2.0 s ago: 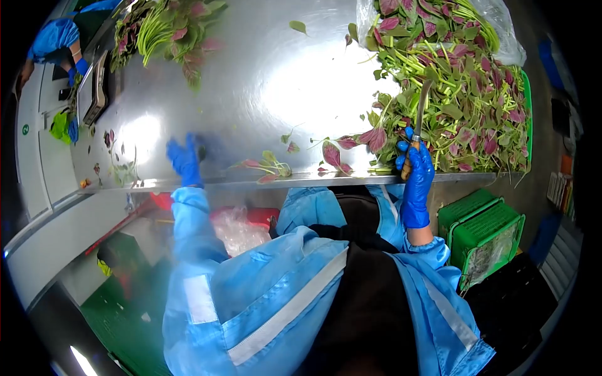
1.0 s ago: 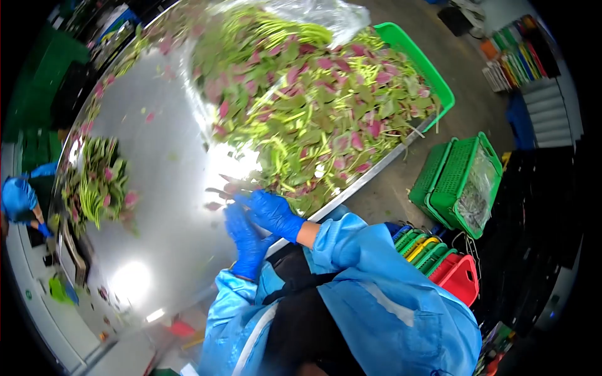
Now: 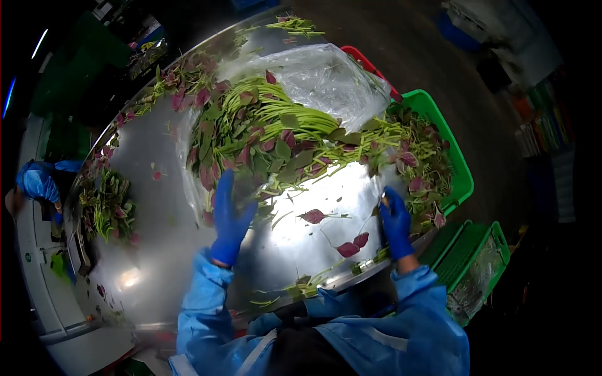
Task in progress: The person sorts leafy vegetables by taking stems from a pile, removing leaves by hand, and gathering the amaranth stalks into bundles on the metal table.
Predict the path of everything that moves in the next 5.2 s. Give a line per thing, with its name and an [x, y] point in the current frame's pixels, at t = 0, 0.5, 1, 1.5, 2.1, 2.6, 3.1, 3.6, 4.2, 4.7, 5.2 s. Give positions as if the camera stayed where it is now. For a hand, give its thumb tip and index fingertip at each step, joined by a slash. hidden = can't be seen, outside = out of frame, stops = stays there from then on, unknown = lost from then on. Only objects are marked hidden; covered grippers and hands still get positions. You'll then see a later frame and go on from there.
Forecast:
curved knife with wooden handle: [384, 196] hidden hidden hidden hidden hidden [370, 195] [256, 243] [252, 250] [295, 244] [280, 246]
bunch of amaranth stalks: [273, 141] [278, 139] [283, 150] [284, 163] [280, 161] [258, 154] [172, 227] [225, 250] [242, 247] [220, 255] [195, 257]
left hand: [255, 202]/[231, 176] [269, 125]/[253, 105] [283, 150]/[272, 120] [279, 148]/[273, 118] [284, 146]/[288, 128] [264, 155]/[254, 120] [136, 240]/[136, 218] [202, 275]/[202, 258] [235, 278]/[236, 261] [193, 282]/[186, 262] [154, 290]/[144, 280]
right hand: [383, 201]/[391, 188] [314, 141]/[308, 96] [310, 133]/[296, 104] [320, 143]/[305, 129] [305, 138]/[285, 118] [262, 130]/[238, 111] [372, 205]/[378, 195] [258, 270]/[255, 262] [252, 279]/[255, 272] [282, 275]/[284, 270] [274, 267]/[278, 253]

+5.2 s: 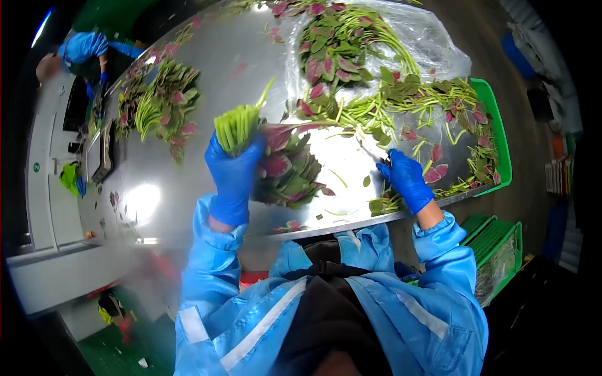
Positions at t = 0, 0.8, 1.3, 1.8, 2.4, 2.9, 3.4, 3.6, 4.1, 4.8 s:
bunch of amaranth stalks: [263, 155] [278, 195] [275, 184] [281, 188] [280, 229] [289, 238] stops
left hand: [258, 137]/[247, 121] [254, 182]/[273, 175] [268, 184]/[272, 174] [271, 181]/[280, 172] [261, 259]/[273, 217] [275, 266]/[281, 227] [276, 273]/[287, 235] [275, 276]/[289, 241] [274, 274]/[285, 237] [275, 278]/[282, 242]
right hand: [379, 163]/[385, 150] [279, 194]/[274, 188] [278, 189]/[279, 179] [279, 193]/[279, 177] [333, 186]/[317, 179] [344, 178]/[335, 147] [312, 183]/[303, 157] [308, 180]/[292, 173] [341, 161]/[328, 153] [345, 214]/[340, 211]

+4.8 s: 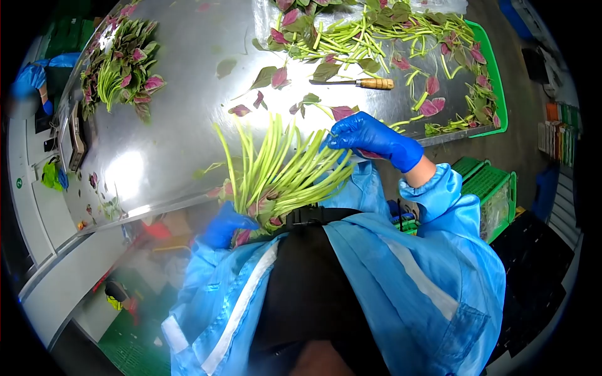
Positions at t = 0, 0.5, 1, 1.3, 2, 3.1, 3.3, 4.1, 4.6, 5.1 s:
bunch of amaranth stalks: [268, 188] [260, 197] [266, 199] [271, 206] [259, 186] [264, 123] [264, 122] [256, 124] [217, 76] [193, 77]
left hand: [260, 233]/[264, 189] [268, 238]/[271, 192] [268, 241]/[269, 195] [267, 242]/[268, 196] [180, 194]/[180, 161] [273, 169]/[283, 153] [278, 171]/[283, 156] [265, 172]/[273, 153] [192, 145]/[197, 138] [155, 151]/[157, 147]
right hand: [334, 149]/[328, 146] [353, 100]/[344, 86] [333, 123]/[332, 110] [274, 155]/[252, 132] [322, 200]/[300, 181] [278, 174]/[280, 167] [287, 178]/[283, 164] [290, 161]/[284, 156] [300, 87]/[297, 86] [310, 67]/[313, 72]

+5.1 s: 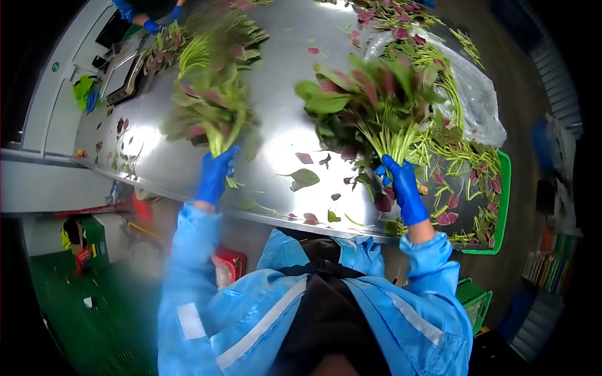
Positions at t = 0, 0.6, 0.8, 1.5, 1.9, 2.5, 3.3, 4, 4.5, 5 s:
bunch of amaranth stalks: [301, 113] [319, 155] [323, 158] [320, 153] [314, 126] [326, 151] [316, 141] [318, 154] [318, 145] [316, 147]
left hand: [226, 147]/[228, 145] [310, 186]/[317, 193] [318, 188]/[324, 192] [307, 190]/[311, 186] [294, 171]/[302, 159] [319, 188]/[328, 184] [317, 181]/[326, 172] [329, 172]/[340, 161] [340, 165]/[348, 153] [343, 184]/[347, 178]
right hand: [388, 157]/[386, 161] [321, 195]/[315, 199] [322, 199]/[318, 198] [372, 183]/[363, 181] [355, 168]/[345, 162] [343, 196]/[343, 200] [364, 172]/[346, 178] [355, 184]/[346, 193] [348, 216]/[341, 219] [353, 222]/[353, 220]

